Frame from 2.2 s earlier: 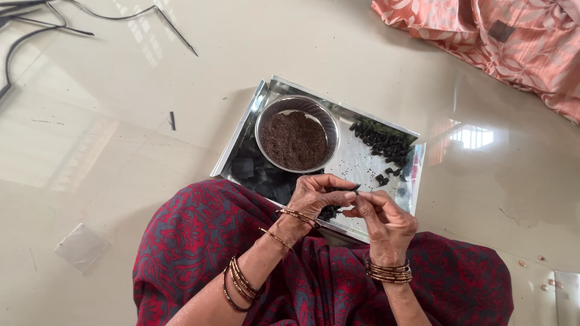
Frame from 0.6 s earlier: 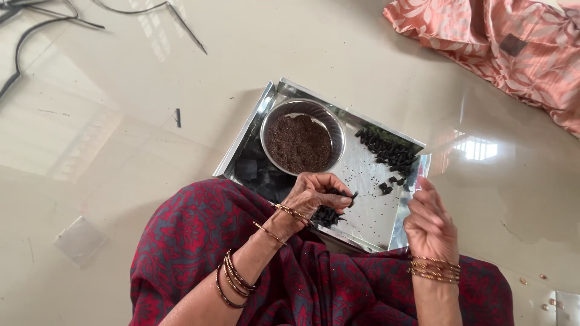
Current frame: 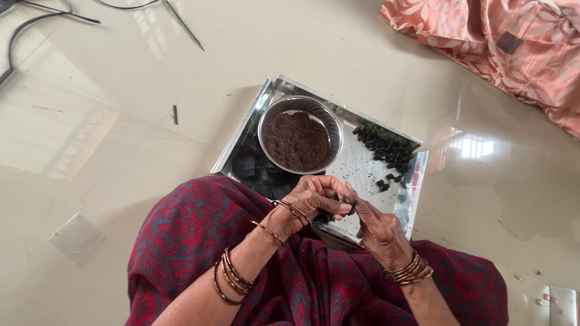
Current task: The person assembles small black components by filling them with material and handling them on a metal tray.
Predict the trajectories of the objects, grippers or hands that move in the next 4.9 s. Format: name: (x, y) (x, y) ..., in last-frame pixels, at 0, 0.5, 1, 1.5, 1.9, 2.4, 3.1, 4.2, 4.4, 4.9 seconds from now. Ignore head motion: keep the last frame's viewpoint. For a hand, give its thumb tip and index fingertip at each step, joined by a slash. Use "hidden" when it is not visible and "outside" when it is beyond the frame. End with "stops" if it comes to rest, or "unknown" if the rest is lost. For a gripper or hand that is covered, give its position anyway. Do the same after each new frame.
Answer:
small black cloth pouch: (350, 208) (348, 205) (356, 201) (354, 206) (344, 194) (342, 198) (343, 206) (348, 232) (347, 228) (346, 197)
left hand: (345, 206)/(342, 196) (343, 207)/(347, 199) (351, 208)/(363, 191) (352, 202)/(353, 199) (341, 187)/(340, 184) (341, 192)/(338, 189) (344, 200)/(341, 198) (351, 226)/(348, 221) (349, 223)/(346, 219) (342, 190)/(342, 191)
right hand: (363, 223)/(349, 188) (372, 225)/(346, 205) (369, 230)/(350, 208) (357, 228)/(362, 205) (425, 219)/(431, 217) (536, 248)/(523, 239) (390, 186)/(380, 186) (363, 190)/(354, 196) (362, 196)/(355, 203) (394, 195)/(382, 197)

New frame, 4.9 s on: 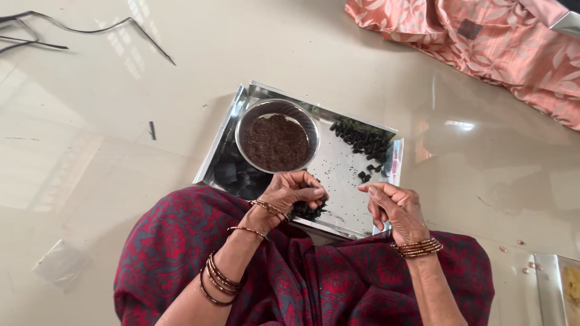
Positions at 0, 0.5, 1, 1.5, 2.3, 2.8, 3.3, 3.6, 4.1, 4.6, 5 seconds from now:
left hand: (319, 191)/(319, 191) (315, 191)/(315, 188) (312, 204)/(314, 196) (332, 209)/(332, 208) (324, 196)/(323, 196) (299, 179)/(300, 179) (248, 154)/(249, 153) (190, 164)/(192, 162) (340, 213)/(345, 206) (318, 206)/(316, 207) (334, 207)/(342, 203)
right hand: (371, 189)/(360, 192) (361, 190)/(351, 181) (352, 205)/(343, 174) (326, 221)/(320, 179) (317, 225)/(322, 174) (331, 227)/(326, 184) (360, 215)/(349, 222) (363, 214)/(351, 220) (348, 206)/(342, 211) (344, 211)/(337, 218) (339, 209)/(338, 214)

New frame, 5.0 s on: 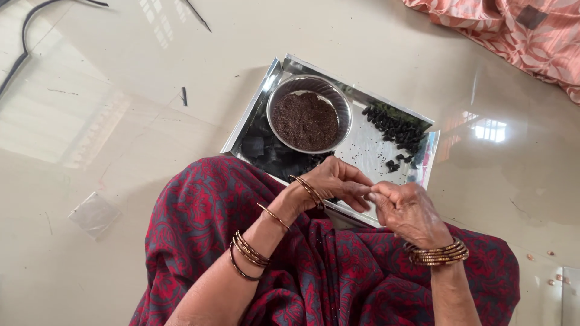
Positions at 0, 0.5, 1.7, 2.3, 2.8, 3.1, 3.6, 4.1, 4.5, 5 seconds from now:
left hand: (366, 191)/(374, 187) (352, 192)/(348, 194) (318, 138)/(317, 143) (377, 228)/(382, 211) (355, 178)/(358, 196) (365, 180)/(374, 194) (364, 217)/(365, 226) (361, 206)/(358, 221) (342, 167)/(350, 172) (345, 172)/(355, 168)
right hand: (369, 194)/(367, 199) (379, 192)/(370, 199) (424, 203)/(419, 200) (381, 213)/(370, 215) (406, 208)/(394, 212) (403, 215)/(390, 220) (366, 223)/(356, 236) (378, 226)/(369, 232) (424, 220)/(414, 222) (460, 222)/(447, 222)

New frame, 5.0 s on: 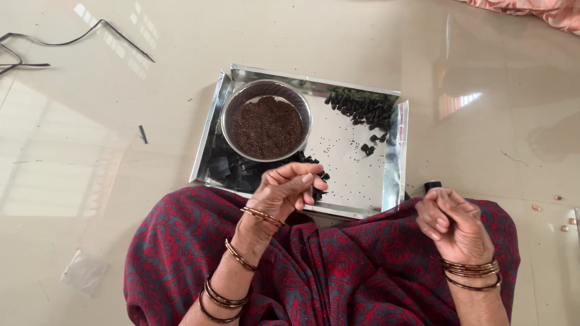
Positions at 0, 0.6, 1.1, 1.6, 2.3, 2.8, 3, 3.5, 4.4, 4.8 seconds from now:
small black cloth pouch: (370, 150) (370, 150) (370, 150) (370, 150) (370, 150) (370, 150) (370, 150) (363, 162) (350, 184) (333, 188)
left hand: (308, 176)/(319, 168) (326, 229)/(339, 213) (326, 205)/(325, 208) (325, 196)/(323, 198) (287, 189)/(284, 190) (337, 207)/(336, 200) (332, 206)/(329, 208) (324, 197)/(323, 202) (323, 190)/(320, 191) (325, 189)/(326, 192)
right hand: (444, 196)/(431, 200) (474, 206)/(462, 208) (489, 210)/(473, 211) unknown

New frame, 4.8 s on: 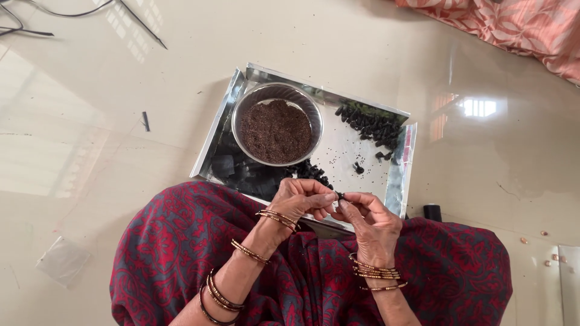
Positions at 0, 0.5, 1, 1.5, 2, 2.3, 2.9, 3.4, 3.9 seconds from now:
small black cloth pouch: (340, 197) (336, 200) (333, 207) (332, 209) (329, 212) (322, 208) (328, 205) (329, 209) (333, 203)
left hand: (332, 196)/(332, 199) (333, 200)/(332, 200) (332, 200)/(329, 201) (330, 202)/(326, 204) (328, 204)/(321, 206) (322, 200)/(317, 203) (326, 198)/(321, 201) (330, 202)/(324, 204) (330, 196)/(325, 198)
right hand: (345, 204)/(347, 197) (343, 207)/(343, 200) (343, 208)/(341, 204) (351, 217)/(345, 221) (361, 202)/(360, 177) (340, 215)/(331, 210) (351, 204)/(344, 206) (332, 204)/(326, 209) (330, 218)/(321, 222)

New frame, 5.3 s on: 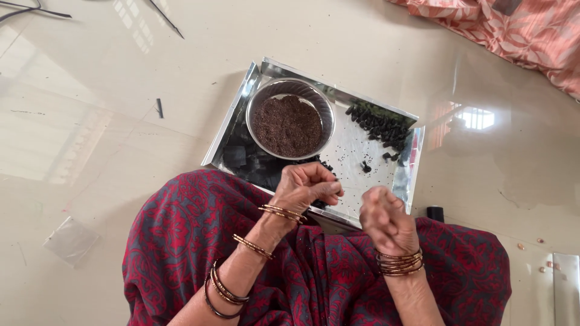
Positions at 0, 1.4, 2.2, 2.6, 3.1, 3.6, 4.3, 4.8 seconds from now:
small black cloth pouch: (337, 196) (349, 213) (336, 182) (327, 175) (333, 181) (337, 182) (355, 212) (360, 214)
left hand: (337, 184)/(334, 185) (341, 203)/(345, 199) (326, 168)/(327, 168) (322, 165)/(322, 164) (326, 171)/(326, 172) (331, 180)/(329, 181) (353, 205)/(350, 204) (359, 209)/(355, 210)
right hand: (379, 198)/(370, 197) (361, 212)/(340, 188) (387, 201)/(389, 199) (432, 203)/(429, 193) (374, 191)/(363, 198) (341, 202)/(335, 196) (371, 176)/(358, 177) (371, 176)/(358, 177)

